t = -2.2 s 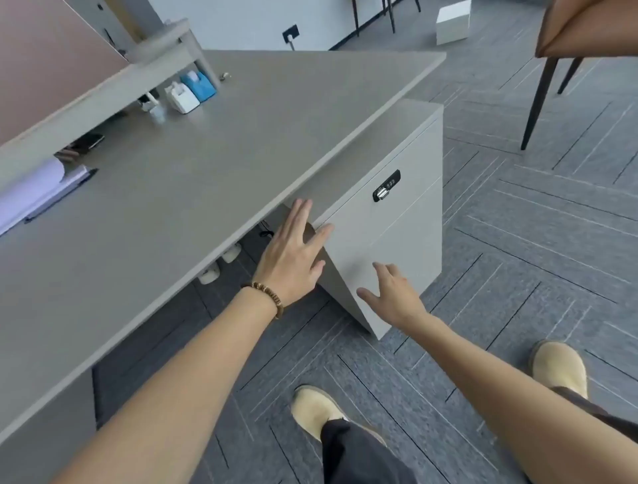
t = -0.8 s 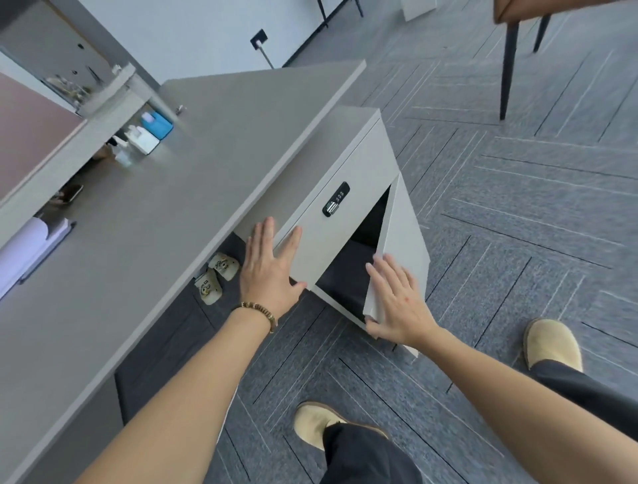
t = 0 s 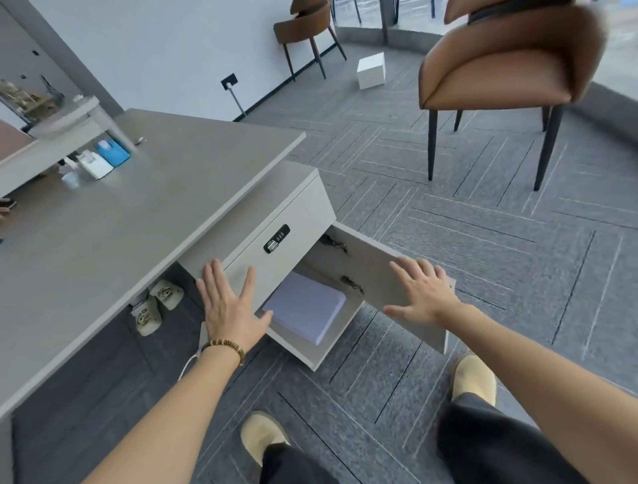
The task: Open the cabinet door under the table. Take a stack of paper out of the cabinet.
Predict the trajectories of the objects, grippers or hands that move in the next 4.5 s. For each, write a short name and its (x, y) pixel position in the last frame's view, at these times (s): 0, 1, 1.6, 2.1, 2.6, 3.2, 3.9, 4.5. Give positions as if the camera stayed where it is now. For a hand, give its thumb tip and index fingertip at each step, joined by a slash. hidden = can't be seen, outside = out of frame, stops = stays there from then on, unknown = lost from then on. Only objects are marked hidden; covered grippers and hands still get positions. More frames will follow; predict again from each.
grey cabinet door: (387, 281) (377, 270) stops
stack of white paper: (302, 304) (302, 304) (302, 304) (304, 304) (307, 304) (318, 318) (325, 320) (305, 341)
left hand: (269, 313)/(246, 267) (317, 309)/(293, 296) (319, 324)/(299, 324) (326, 319)/(303, 331) (326, 326)/(302, 336) (328, 341)/(312, 356) (334, 349)/(323, 342) (327, 370)/(313, 353)
right hand: (384, 307)/(393, 262) (325, 299)/(331, 279) (327, 307)/(331, 289) (329, 309)/(332, 287) (338, 310)/(340, 306) (346, 323)/(354, 321) (357, 332)/(365, 324) (377, 327)/(388, 327)

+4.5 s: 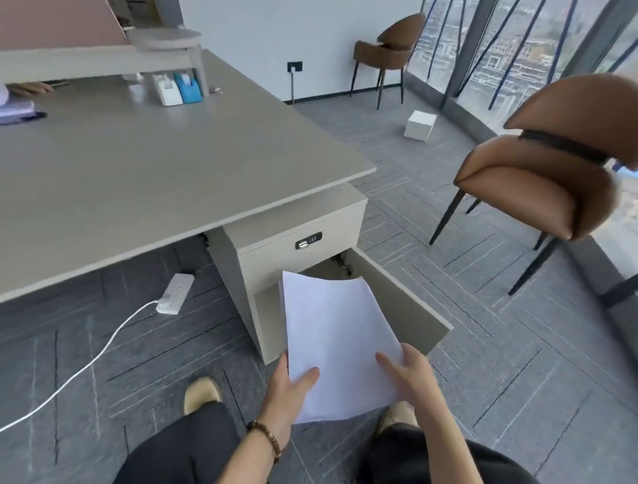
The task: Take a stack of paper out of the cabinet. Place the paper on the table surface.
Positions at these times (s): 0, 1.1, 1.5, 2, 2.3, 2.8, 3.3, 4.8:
stack of white paper: (337, 344) (49, 172) outside outside (37, 66) (17, 56) (43, 69) (196, 94)
left hand: (318, 372)/(310, 352) (71, 216)/(63, 184) outside (20, 59)/(12, 37) (47, 124)/(41, 105) (60, 122)/(54, 109) (91, 159)/(79, 146) (204, 133)/(194, 124)
right hand: (377, 355)/(381, 358) (191, 171)/(201, 165) (77, 72)/(90, 64) (172, 74)/(171, 55) (167, 129)/(175, 123) (109, 53)/(136, 28) (135, 117)/(150, 88) (243, 118)/(250, 100)

